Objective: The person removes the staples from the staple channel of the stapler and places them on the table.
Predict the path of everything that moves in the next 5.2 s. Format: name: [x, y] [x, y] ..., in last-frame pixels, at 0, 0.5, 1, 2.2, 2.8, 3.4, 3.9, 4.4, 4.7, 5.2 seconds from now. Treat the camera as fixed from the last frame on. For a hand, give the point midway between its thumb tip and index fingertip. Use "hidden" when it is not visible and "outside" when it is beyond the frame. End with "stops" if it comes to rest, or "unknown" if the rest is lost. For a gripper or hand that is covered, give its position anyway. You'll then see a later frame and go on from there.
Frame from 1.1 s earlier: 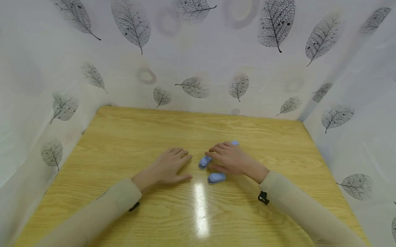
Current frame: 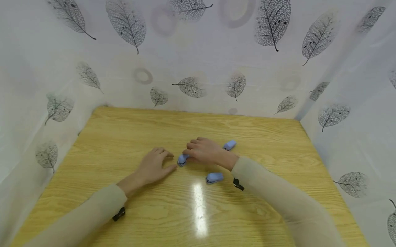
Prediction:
small blue stapler: [183, 159] [176, 157] [176, 157] [177, 157] [177, 155] [176, 153] [176, 153] [176, 153] [175, 155] [174, 156]
right hand: [186, 158] [179, 156] [177, 158] [180, 153] [182, 149] [185, 146] [183, 141] [184, 142] [182, 145] [174, 154]

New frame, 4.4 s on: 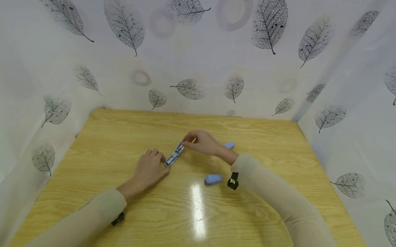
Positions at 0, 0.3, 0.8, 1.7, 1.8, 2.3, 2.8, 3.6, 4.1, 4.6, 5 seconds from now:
silver strip of staples: hidden hidden hidden [168, 161] [169, 161] [171, 159] [169, 169] [165, 187] stops
right hand: [182, 144] [180, 147] [173, 156] [169, 161] [169, 161] [173, 158] [181, 159] [166, 187] [167, 186] [186, 174] [204, 170]

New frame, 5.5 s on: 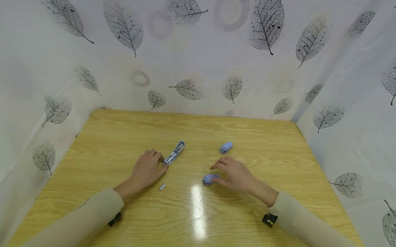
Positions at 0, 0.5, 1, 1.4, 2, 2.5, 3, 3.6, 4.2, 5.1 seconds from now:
small blue stapler: [210, 180] [209, 177] [204, 170] [200, 165] [200, 164] [199, 163] [199, 163] [199, 162] [202, 160] [203, 158]
left hand: [164, 164] [171, 165] [190, 173] [194, 171] stops
right hand: [211, 176] [212, 177] [206, 169] [203, 163] [201, 162] [199, 163] [201, 161] [201, 160] [206, 155] [210, 151]

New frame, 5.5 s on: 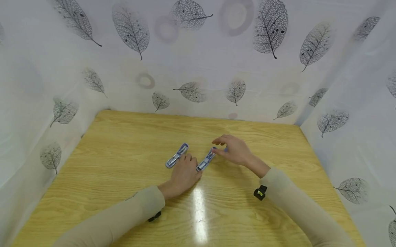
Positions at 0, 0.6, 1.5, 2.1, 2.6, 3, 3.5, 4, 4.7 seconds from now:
silver strip of staples: hidden hidden [201, 167] [203, 164] [207, 181] [205, 186] stops
right hand: [212, 148] [209, 159] [203, 165] [205, 164] [209, 180] [207, 186] [217, 173] [232, 156] [228, 152]

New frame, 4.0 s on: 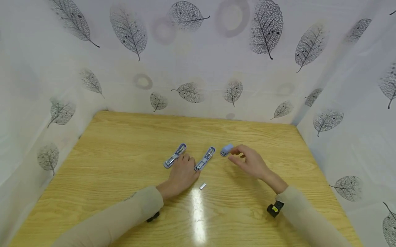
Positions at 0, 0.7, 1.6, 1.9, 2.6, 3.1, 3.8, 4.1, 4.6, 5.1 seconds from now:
small blue stapler: [226, 150] [226, 150] [231, 158] [234, 165] [235, 170] [236, 170] [236, 169] [237, 168] [239, 166] [241, 166]
left hand: [196, 172] [196, 171] [204, 169] [217, 172] [228, 176] stops
right hand: [230, 156] [226, 152] [232, 159] [234, 165] [235, 170] [233, 171] [235, 169] [239, 165] [246, 161] [247, 161]

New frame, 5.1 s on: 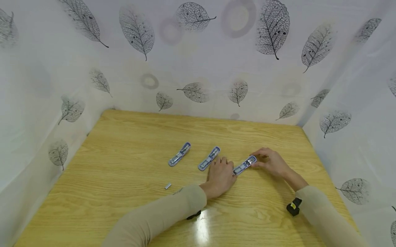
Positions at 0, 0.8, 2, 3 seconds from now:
silver strip of staples: hidden hidden [237, 171] [244, 179]
right hand: [251, 161] [251, 157] [239, 171] [246, 178]

